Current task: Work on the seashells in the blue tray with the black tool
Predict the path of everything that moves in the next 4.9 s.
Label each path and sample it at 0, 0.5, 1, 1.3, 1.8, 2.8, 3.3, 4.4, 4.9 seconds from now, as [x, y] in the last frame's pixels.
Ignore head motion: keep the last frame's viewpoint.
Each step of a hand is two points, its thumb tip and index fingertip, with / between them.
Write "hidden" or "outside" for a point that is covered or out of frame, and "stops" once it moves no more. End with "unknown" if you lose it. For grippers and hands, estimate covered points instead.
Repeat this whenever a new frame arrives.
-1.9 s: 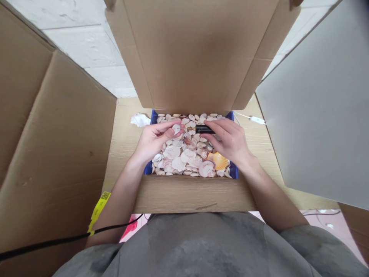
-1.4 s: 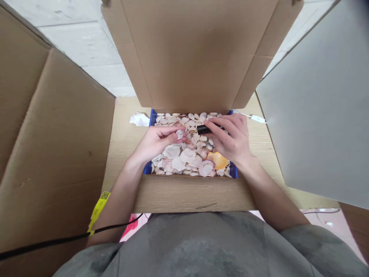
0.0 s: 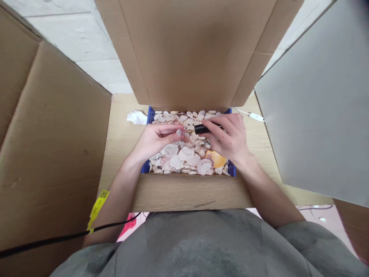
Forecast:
small white seashell: [179, 133] [180, 135] [181, 137] [182, 139] [181, 132] [171, 123] [174, 126] [176, 133] [176, 133]
left hand: [184, 136]/[185, 128] [185, 139]/[186, 129] [182, 136]/[186, 130] [185, 141]/[187, 131] [185, 137]/[184, 122] [173, 125]/[176, 117] [175, 127]/[179, 120] [177, 134]/[183, 128] [179, 136]/[183, 128]
right hand: [206, 133]/[202, 123] [199, 138]/[199, 126] [202, 136]/[199, 124] [202, 136]/[199, 125] [199, 137]/[198, 124] [200, 132]/[203, 120] [200, 133]/[203, 121] [203, 132]/[202, 120] [204, 133]/[202, 120]

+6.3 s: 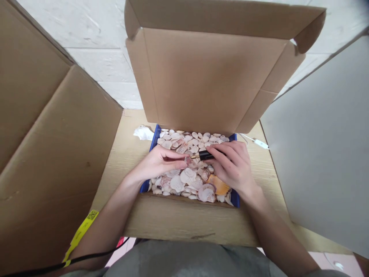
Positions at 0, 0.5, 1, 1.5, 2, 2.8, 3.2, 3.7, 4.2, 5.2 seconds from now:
small white seashell: [187, 160] [188, 159] [188, 157] [181, 147] [182, 150] [184, 155] [184, 156] [185, 157] [184, 156] [187, 158]
left hand: [188, 166]/[192, 157] [190, 165]/[191, 153] [189, 163]/[191, 151] [184, 152]/[185, 144] [184, 153]/[186, 145] [187, 159]/[191, 151] [187, 160]/[190, 152] [187, 161]/[191, 153] [187, 162]/[191, 152] [188, 164]/[192, 152]
right hand: [211, 159]/[207, 150] [203, 164]/[204, 152] [204, 164]/[205, 151] [207, 158]/[210, 145] [207, 158]/[209, 146] [212, 155]/[212, 144] [207, 159]/[209, 147] [208, 159]/[208, 147] [207, 160]/[208, 148] [204, 164]/[205, 151]

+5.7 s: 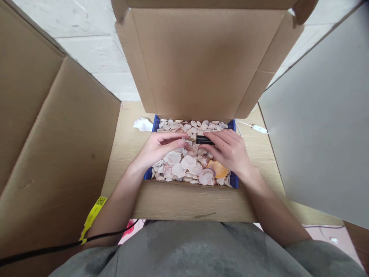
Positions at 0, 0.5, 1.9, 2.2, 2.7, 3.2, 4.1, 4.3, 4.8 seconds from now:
left hand: [185, 144]/[188, 135] [180, 138]/[184, 129] [185, 146]/[188, 135] [185, 146]/[188, 135] [185, 148]/[189, 137] [185, 147]/[188, 136] [188, 149]/[189, 138] [187, 149]/[190, 138] [189, 152]/[190, 139]
right hand: [203, 148]/[204, 136] [205, 145]/[206, 133] [208, 143]/[207, 131] [205, 144]/[207, 134] [208, 143]/[208, 132] [207, 144]/[208, 133] [203, 147]/[204, 137] stops

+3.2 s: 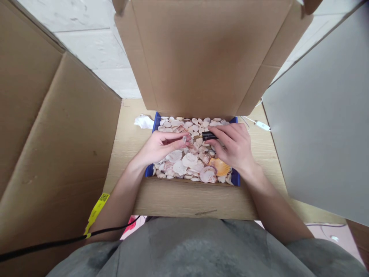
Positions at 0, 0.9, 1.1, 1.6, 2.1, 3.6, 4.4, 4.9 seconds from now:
small white seashell: [184, 139] [187, 142] [187, 141] [187, 143] [187, 145] [188, 141] [180, 133] [182, 137]
black pen-shaped rotary tool: [214, 135] [211, 139] [210, 138] [210, 138] [208, 141] [208, 140] [211, 136] [212, 134]
left hand: [186, 144]/[189, 133] [189, 146]/[190, 135] [188, 146]/[191, 135] [190, 149]/[191, 136] [190, 151]/[192, 137] [189, 146]/[191, 136] [183, 136]/[185, 127] [183, 139]/[187, 130]
right hand: [208, 141]/[209, 129] [204, 144]/[205, 134] [205, 144]/[205, 132] [205, 145]/[204, 134] [202, 148]/[202, 136] [203, 148]/[203, 136] [205, 143]/[206, 132] [206, 141]/[207, 130]

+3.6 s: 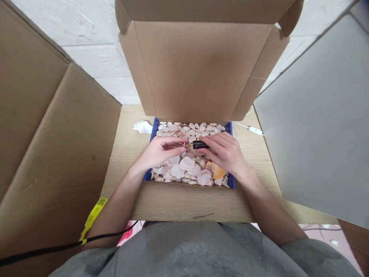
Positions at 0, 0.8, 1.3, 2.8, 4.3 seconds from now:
small white seashell: [185, 145] [178, 137] [180, 141] [181, 142] [182, 144]
black pen-shaped rotary tool: [204, 145] [207, 140] stops
left hand: [187, 150]/[189, 141] [181, 140]/[183, 132] [181, 143]/[184, 135] [181, 145]/[186, 135] [182, 148]/[186, 140]
right hand: [200, 152]/[200, 140] [202, 147]/[203, 137] [203, 146]/[204, 135] [206, 144]/[205, 132] [203, 146]/[204, 134]

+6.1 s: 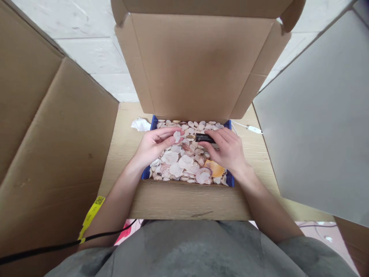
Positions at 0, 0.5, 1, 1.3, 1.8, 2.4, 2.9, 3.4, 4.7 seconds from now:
small white seashell: [177, 136] [179, 139] [180, 146] [180, 144] [183, 145] [184, 146] [183, 144] [182, 145] [179, 142]
left hand: [179, 139]/[182, 130] [179, 142]/[183, 133] [182, 150]/[185, 139] [182, 149]/[185, 139] [184, 151]/[187, 140] [184, 147]/[187, 139] [187, 150]/[189, 137] [186, 153]/[189, 139] [182, 149]/[186, 137]

